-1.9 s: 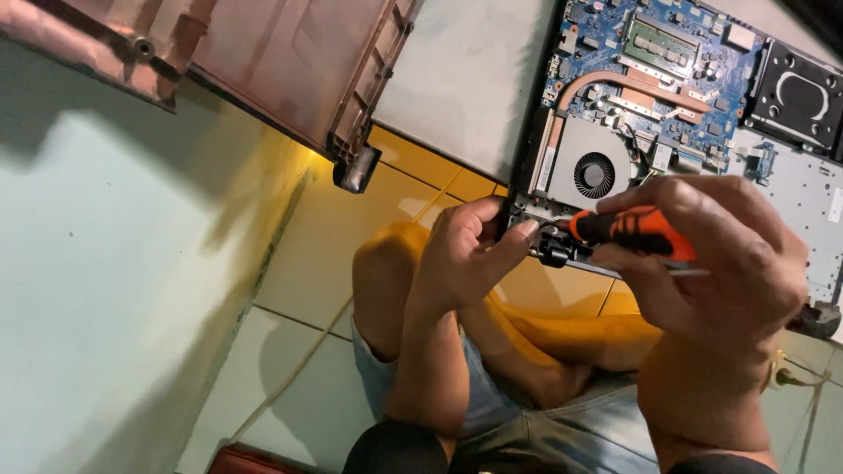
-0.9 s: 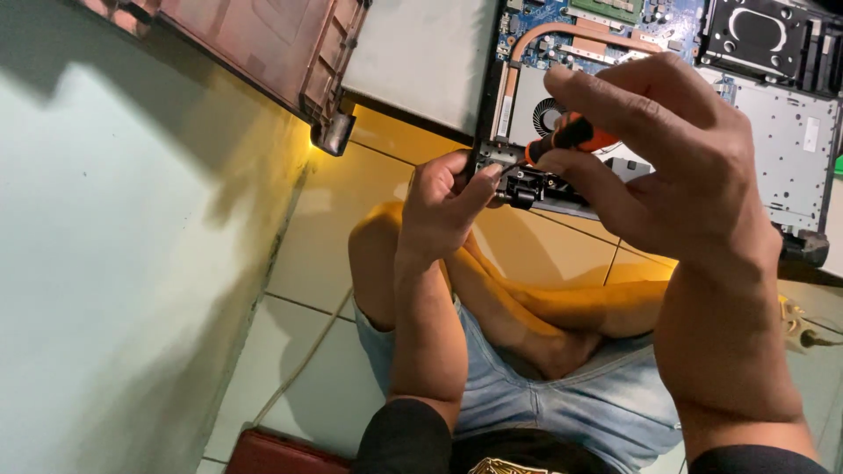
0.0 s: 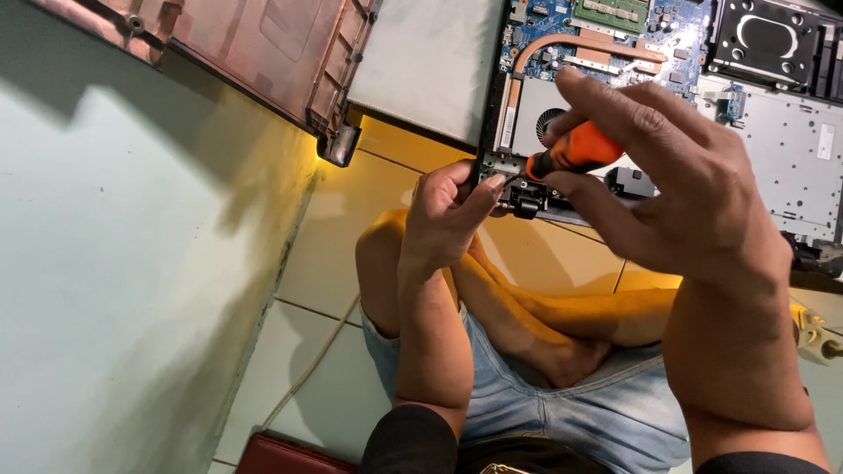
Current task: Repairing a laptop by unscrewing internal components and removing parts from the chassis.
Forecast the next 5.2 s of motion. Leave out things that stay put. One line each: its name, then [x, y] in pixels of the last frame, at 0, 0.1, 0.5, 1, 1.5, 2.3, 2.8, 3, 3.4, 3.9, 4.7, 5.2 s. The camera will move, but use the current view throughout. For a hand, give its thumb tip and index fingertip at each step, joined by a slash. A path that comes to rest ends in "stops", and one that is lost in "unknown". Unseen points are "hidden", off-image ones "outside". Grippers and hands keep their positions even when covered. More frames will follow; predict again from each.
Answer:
orange and black screwdriver: [574, 150] [574, 146] [576, 159] [578, 145] [570, 149] [572, 148] [565, 151] [568, 153] [573, 151] [574, 156] [780, 231] [803, 237]
opened laptop chassis: [669, 105] [669, 105] [671, 104] [672, 103] [675, 102] [672, 101] [670, 105] [674, 105] [674, 105] [673, 108] [705, 120] [691, 116]
left hand: [500, 180]/[469, 205] [500, 179]/[476, 204] [500, 179]/[485, 204] [499, 179]/[485, 202] [499, 179]/[480, 203] [499, 177]/[485, 201] [500, 181]/[464, 203] [500, 180]/[478, 202] [501, 180]/[479, 202] [497, 180]/[485, 201] [497, 213]/[489, 163] [481, 201]/[489, 157]
right hand: [557, 167]/[568, 75] [544, 172]/[572, 77] [552, 177]/[571, 80] [555, 164]/[568, 73] [554, 161]/[559, 77] [567, 164]/[570, 79] [576, 158]/[579, 113] [549, 170]/[575, 107] [554, 175]/[574, 98] [545, 176]/[578, 83] [816, 237]/[807, 220] unknown

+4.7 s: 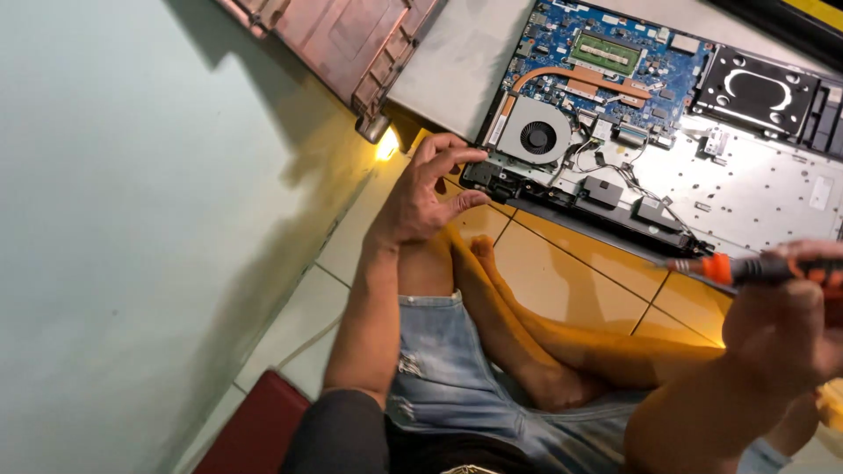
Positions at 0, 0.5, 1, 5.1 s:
orange and black screwdriver: [764, 270] [804, 290] [840, 308] outside
opened laptop chassis: [665, 142] [674, 148] [690, 153] [683, 170]
left hand: [486, 199]/[486, 158] [480, 192]/[489, 155] [480, 168]/[484, 156] [514, 177]/[499, 128]

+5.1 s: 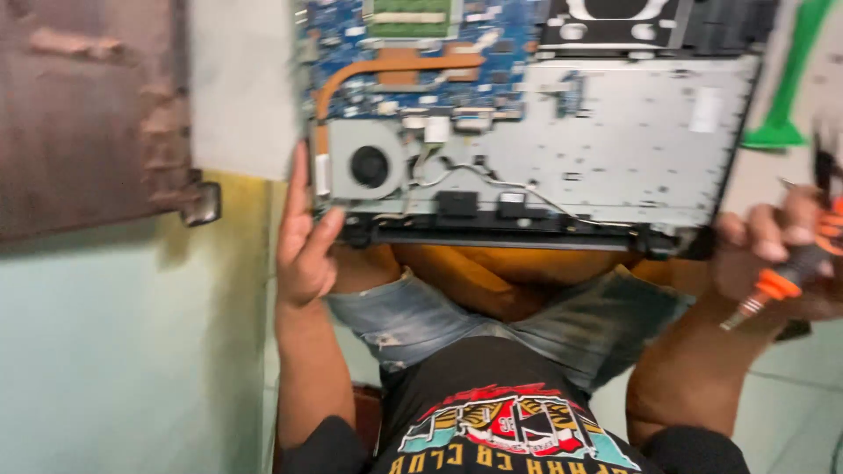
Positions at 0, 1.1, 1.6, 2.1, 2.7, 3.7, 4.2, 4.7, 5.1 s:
orange and black screwdriver: [793, 273] [756, 252] outside outside outside outside [826, 238] [826, 231] outside
opened laptop chassis: [527, 112] [485, 99] [488, 102] [493, 95] [491, 96] [489, 99] [486, 101] [492, 98] [494, 84]
left hand: [337, 209]/[302, 148] [333, 208]/[296, 138] [329, 208]/[293, 141] [329, 208]/[296, 143] [330, 209]/[295, 141] [328, 211]/[293, 143] [325, 213]/[291, 144] stops
right hand: [823, 278]/[823, 232] [704, 232]/[727, 223] outside outside outside [842, 246]/outside [798, 239]/outside [788, 228]/outside outside

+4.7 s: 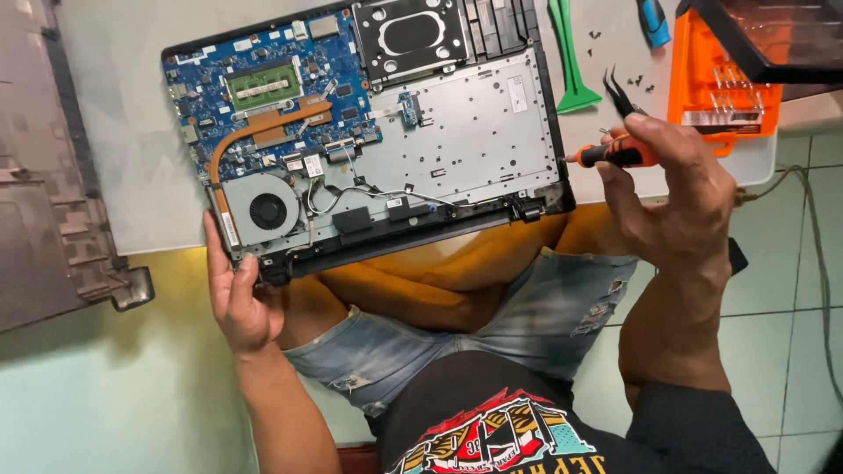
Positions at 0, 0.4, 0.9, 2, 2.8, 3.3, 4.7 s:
orange and black screwdriver: [615, 154] [627, 98] [613, 95] [654, 128] [589, 250] [690, 203] [606, 139]
opened laptop chassis: [371, 134] [369, 123] [367, 127] [394, 117] [370, 129] stops
thin metal screwdriver bit: hidden hidden hidden hidden [545, 291] [629, 256] [561, 164]
left hand: [249, 258]/[208, 210] [247, 258]/[205, 210] [248, 257]/[205, 212] [254, 271]/[238, 246] [553, 298]/[555, 286] [635, 263]/[625, 265] [502, 276]/[494, 267]
right hand: [597, 162]/[634, 126] [606, 106]/[656, 61] [595, 103]/[640, 58] [683, 123]/[662, 112] [586, 263]/[600, 212] [686, 209]/[713, 148] [593, 154]/[616, 112]

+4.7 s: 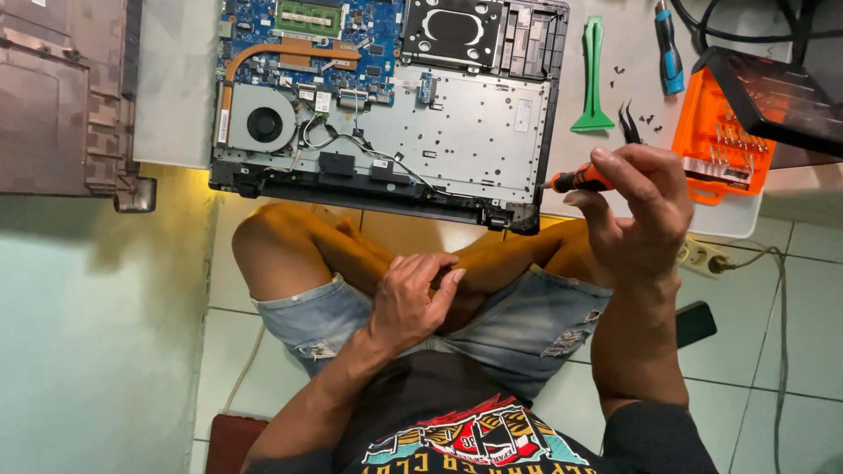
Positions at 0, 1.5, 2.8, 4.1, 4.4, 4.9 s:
orange and black screwdriver: [586, 178] [737, 286] [654, 274] [517, 291] [501, 286] [506, 302]
thin metal screwdriver bit: [541, 186] [606, 213] hidden [591, 164] stops
left hand: [458, 274]/[454, 264] [598, 216]/[592, 218] [645, 174]/[644, 174] [461, 301]/[460, 293] [461, 301]/[464, 290] [469, 295]/[469, 294]
right hand: [572, 188]/[601, 156] [789, 298]/[776, 279] [687, 281]/[674, 256] [540, 303]/[543, 268] [521, 302]/[514, 256] [741, 177]/[743, 169]

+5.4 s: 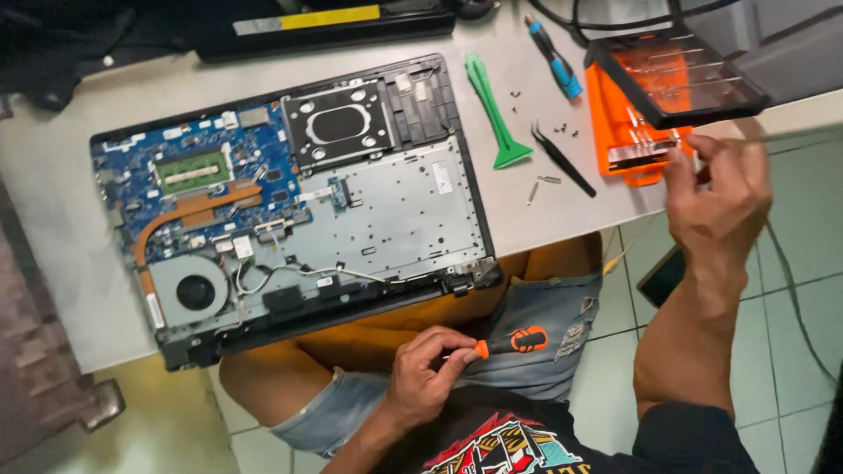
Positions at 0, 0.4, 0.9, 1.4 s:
orange and black screwdriver: [511, 344] [544, 320] [562, 240] [548, 237]
left hand: [473, 352]/[474, 348] [496, 341]/[495, 327] [435, 355]/[428, 331] [427, 349]/[420, 324]
right hand: [682, 153]/[692, 144] [546, 341]/[548, 284] [552, 239]/[593, 216] [535, 239]/[576, 212]

